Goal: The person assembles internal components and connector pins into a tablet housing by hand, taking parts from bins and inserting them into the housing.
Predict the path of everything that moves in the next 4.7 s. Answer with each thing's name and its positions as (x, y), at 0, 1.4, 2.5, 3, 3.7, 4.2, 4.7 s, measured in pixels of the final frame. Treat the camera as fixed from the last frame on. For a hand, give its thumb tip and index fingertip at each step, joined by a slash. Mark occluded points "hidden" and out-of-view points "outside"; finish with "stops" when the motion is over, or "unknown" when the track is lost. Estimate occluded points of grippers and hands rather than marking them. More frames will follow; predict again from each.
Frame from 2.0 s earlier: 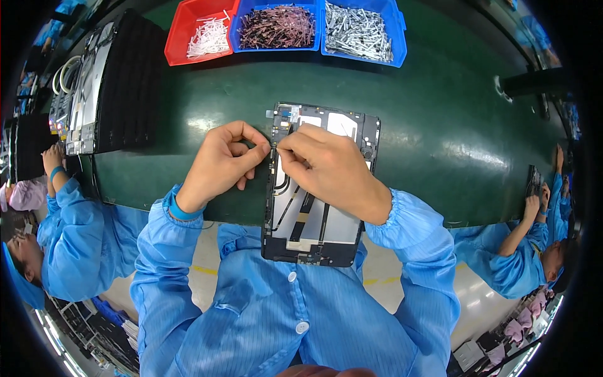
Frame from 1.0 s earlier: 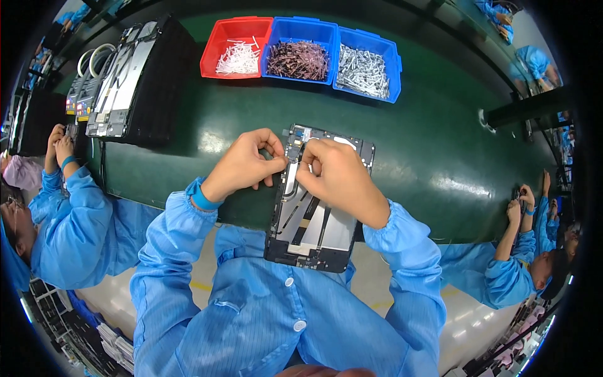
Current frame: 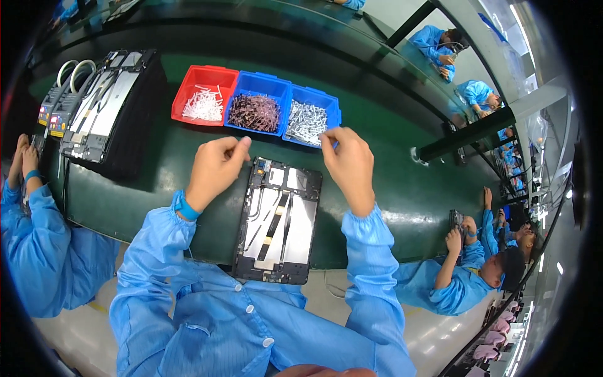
black tablet housing with silver interior: (279, 221) (279, 221) (279, 221) (281, 220) (235, 156) (241, 168) (242, 168)
small silver connector strip: (325, 136) (274, 169) (277, 175) (305, 216) (328, 198) (256, 208) (256, 216)
left hand: (247, 143)/(239, 160) (268, 176)/(264, 177) (193, 110)/(190, 109) (248, 239)/(239, 205) (243, 205)/(238, 194) (234, 199)/(226, 168) (236, 201)/(226, 167)
right hand: (328, 139)/(329, 143) (278, 172)/(278, 169) (282, 179)/(282, 176) (308, 210)/(311, 211) (330, 196)/(334, 193) (261, 208)/(264, 206) (260, 216)/(264, 211)

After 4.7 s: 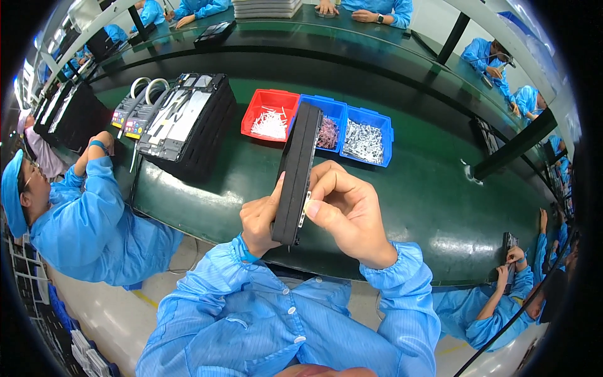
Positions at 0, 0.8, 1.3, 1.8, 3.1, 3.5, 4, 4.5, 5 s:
black tablet housing with silver interior: (298, 172) (300, 174) (302, 175) (306, 180) (424, 186) (421, 185) stops
black tablet housing with silver interior: (487, 137) (487, 137) (487, 137) (487, 137) (487, 137) (487, 137) (453, 123) (448, 119) (449, 169)
small silver connector strip: (304, 209) (307, 211) (311, 211) (320, 218) hidden hidden hidden hidden hidden
left hand: (294, 206)/(286, 174) (297, 210)/(288, 175) (298, 208)/(289, 175) (300, 213)/(292, 178) (329, 196)/(327, 189) (325, 200)/(324, 195) (335, 207)/(334, 204) (335, 207)/(334, 207) (327, 186)/(327, 183)
right hand: (307, 209)/(311, 206) (310, 211)/(317, 213) (315, 204)/(319, 198) (320, 210)/(325, 192) (450, 195)/(446, 190) (444, 195)/(447, 191) (469, 145)/(466, 148) (465, 134)/(460, 138) (489, 210)/(481, 195)

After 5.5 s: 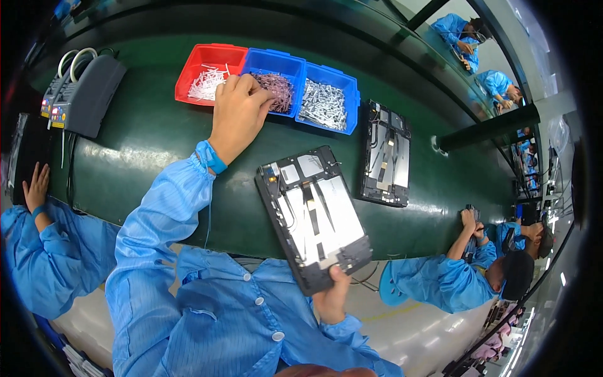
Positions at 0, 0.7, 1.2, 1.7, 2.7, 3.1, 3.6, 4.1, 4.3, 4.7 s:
black tablet housing with silver interior: (314, 219) (292, 215) (287, 221) (293, 220) stops
thin brown flex strip: (270, 96) (278, 159) (284, 209) (270, 197) (264, 201) (265, 196) (260, 187) stops
left hand: (267, 102)/(268, 95) (238, 139)/(238, 134) (276, 215)/(279, 209) (262, 203)/(265, 195) (255, 203)/(260, 196) (250, 203)/(259, 193) (252, 187)/(251, 184) stops
right hand: (332, 268)/(330, 251) (321, 177)/(330, 154) (310, 178)/(319, 163) (289, 201)/(295, 175) (271, 207)/(272, 201) (271, 205)/(272, 198) (271, 193)/(272, 190) (268, 197)/(272, 194) (270, 196)/(269, 189) (271, 193)/(271, 188)

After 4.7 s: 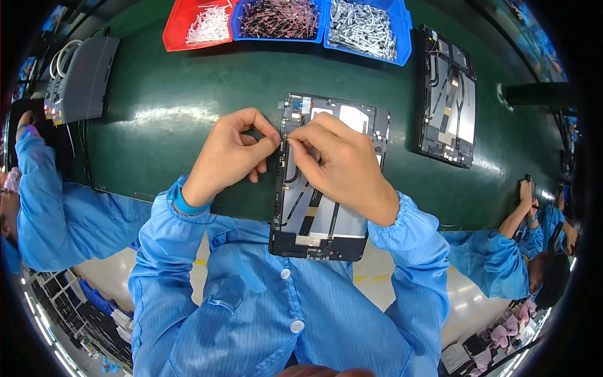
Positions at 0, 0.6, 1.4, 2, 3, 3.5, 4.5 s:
small silver connector strip: hidden hidden hidden (378, 19) (304, 127) (362, 90) (375, 166)
left hand: (279, 139)/(272, 139) (280, 139)/(273, 137) (292, 124)/(282, 128) (291, 114)/(282, 121) (297, 127)/(296, 124) (215, 35)/(219, 36) (316, 176)/(323, 169)
right hand: (299, 146)/(298, 140) (308, 149)/(313, 146) (367, 36)/(370, 33) (379, 23)/(379, 21) (318, 129)/(318, 122) (361, 97)/(362, 92) (383, 168)/(384, 168)

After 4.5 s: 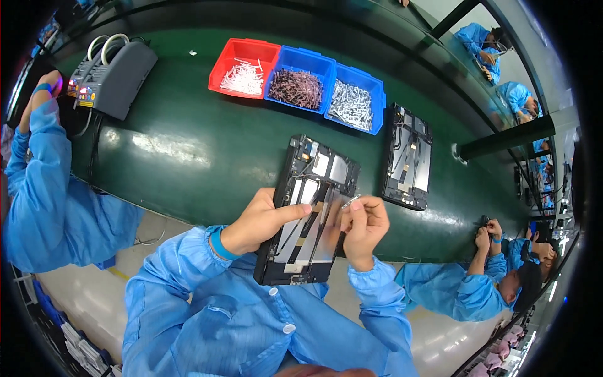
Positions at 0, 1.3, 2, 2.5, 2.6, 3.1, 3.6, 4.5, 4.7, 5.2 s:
black tablet housing with silver interior: (308, 211) (287, 141) (289, 143) (292, 143) (294, 143) (302, 146) (334, 169) (415, 156) (414, 154) (404, 173)
small silver connector strip: (351, 203) (309, 192) (313, 194) (317, 194) (321, 193) (326, 194) hidden hidden hidden hidden
left hand: (310, 204)/(313, 202) (281, 178)/(273, 145) (284, 177)/(276, 145) (287, 179)/(280, 146) (288, 181)/(281, 146) (290, 187)/(287, 148) (313, 166)/(316, 154) (299, 157)/(299, 152) (298, 158)/(298, 153) (296, 162)/(297, 157)
right hand: (356, 204)/(357, 204) (312, 193)/(315, 188) (316, 192)/(320, 190) (323, 179)/(326, 170) (325, 178)/(329, 165) (321, 219)/(338, 170) (378, 191)/(377, 167) (438, 167)/(439, 164) (440, 160)/(444, 157) (425, 170)/(424, 171)

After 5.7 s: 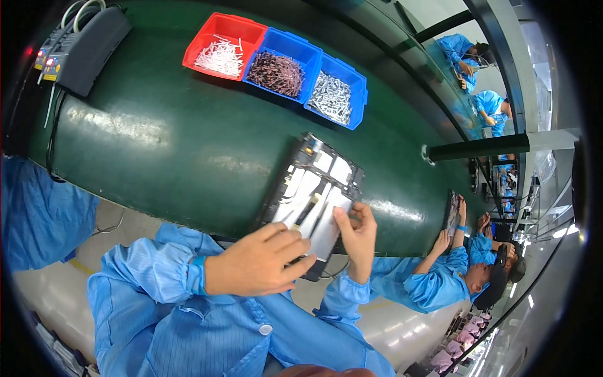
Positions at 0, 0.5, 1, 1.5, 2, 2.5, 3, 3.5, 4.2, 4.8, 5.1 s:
black tablet housing with silver interior: (312, 203) (156, 161) (114, 94) (122, 74) (126, 64) stops
thin brown flex strip: hidden hidden hidden hidden hidden hidden (278, 69) (302, 149) (297, 160) (293, 161) (317, 177)
left hand: (290, 280)/(309, 255) (190, 234)/(200, 203) (128, 161)/(123, 124) (116, 147)/(119, 109) (117, 134)/(120, 96) (265, 81)/(268, 74) (272, 70)/(272, 64) (288, 140)/(291, 137) (292, 160)/(297, 151) (287, 161)/(288, 156) (284, 167)/(288, 162)
right hand: (336, 209)/(344, 203) (204, 250)/(209, 187) (239, 223)/(238, 192) (237, 221)/(237, 195) (266, 208)/(263, 183) (315, 140)/(315, 145) (315, 143)/(315, 146) (302, 158)/(309, 145) (299, 166)/(304, 162) (297, 166)/(299, 166) (329, 183)/(330, 178)

